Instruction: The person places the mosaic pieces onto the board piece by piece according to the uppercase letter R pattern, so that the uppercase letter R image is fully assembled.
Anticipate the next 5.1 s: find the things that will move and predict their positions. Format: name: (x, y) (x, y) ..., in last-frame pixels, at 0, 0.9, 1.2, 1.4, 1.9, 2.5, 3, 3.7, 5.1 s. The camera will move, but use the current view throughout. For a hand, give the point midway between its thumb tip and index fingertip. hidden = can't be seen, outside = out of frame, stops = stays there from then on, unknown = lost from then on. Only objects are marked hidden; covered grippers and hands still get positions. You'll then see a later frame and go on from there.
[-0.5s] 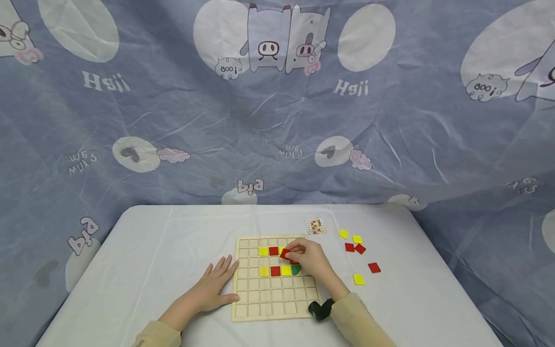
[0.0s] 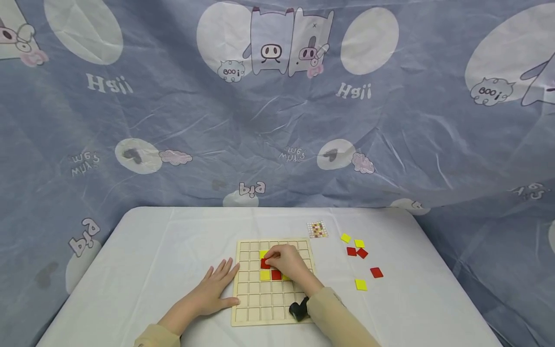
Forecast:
red square tile: (376, 273) (376, 273) (377, 272) (377, 271) (377, 270) (359, 265) (305, 272) (267, 286) (266, 287)
right hand: (271, 262) (314, 253) (356, 258) (374, 266) (382, 271) (363, 267) (309, 275) (272, 287) (306, 267)

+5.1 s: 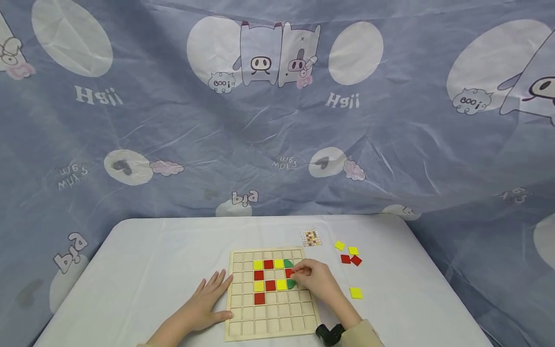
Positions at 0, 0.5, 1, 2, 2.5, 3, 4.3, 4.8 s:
yellow square tile: (356, 293) (356, 293) (353, 290) (288, 300) (261, 308) stops
right hand: (299, 275) (350, 285) (355, 292) (292, 300) (266, 309) (264, 310) (362, 258) (364, 261)

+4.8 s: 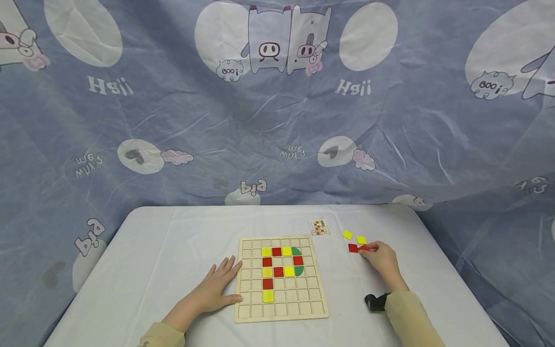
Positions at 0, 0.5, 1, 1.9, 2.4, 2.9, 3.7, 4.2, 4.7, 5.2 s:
red square tile: (364, 248) (343, 251) (285, 292) (268, 310) stops
yellow square tile: (361, 240) (361, 240) (361, 240) (361, 240) (361, 240) (361, 241) (361, 241) (331, 248) (283, 276) (279, 283)
right hand: (372, 252) (350, 250) (291, 289) (274, 307) (310, 263) (362, 241) (369, 245) (339, 251) (291, 275) (285, 282)

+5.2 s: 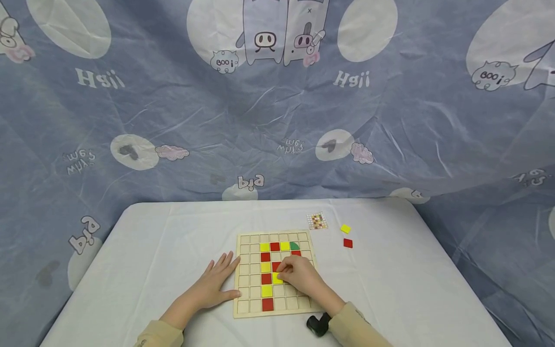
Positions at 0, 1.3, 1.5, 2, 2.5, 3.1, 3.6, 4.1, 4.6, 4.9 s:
red square tile: (348, 243) (347, 243) (350, 240) (348, 244) (323, 248) (293, 284) (290, 289) stops
right hand: (283, 277) (352, 239) (354, 242) (352, 246) (328, 251) (297, 283) (293, 288) (313, 260) (349, 231) (355, 229)

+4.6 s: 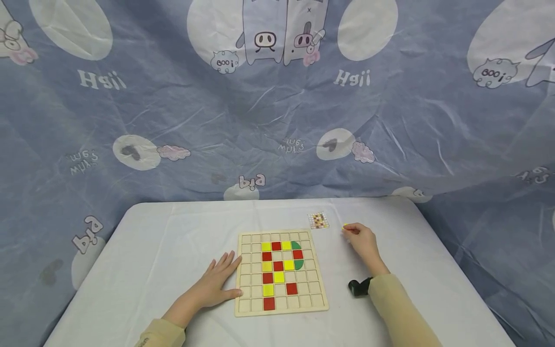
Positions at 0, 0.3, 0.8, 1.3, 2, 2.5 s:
yellow square tile: (347, 227) (347, 227) (348, 228) (340, 236) (306, 290) (306, 301)
right hand: (350, 231) (356, 229) (355, 231) (347, 238) (312, 288) (311, 298)

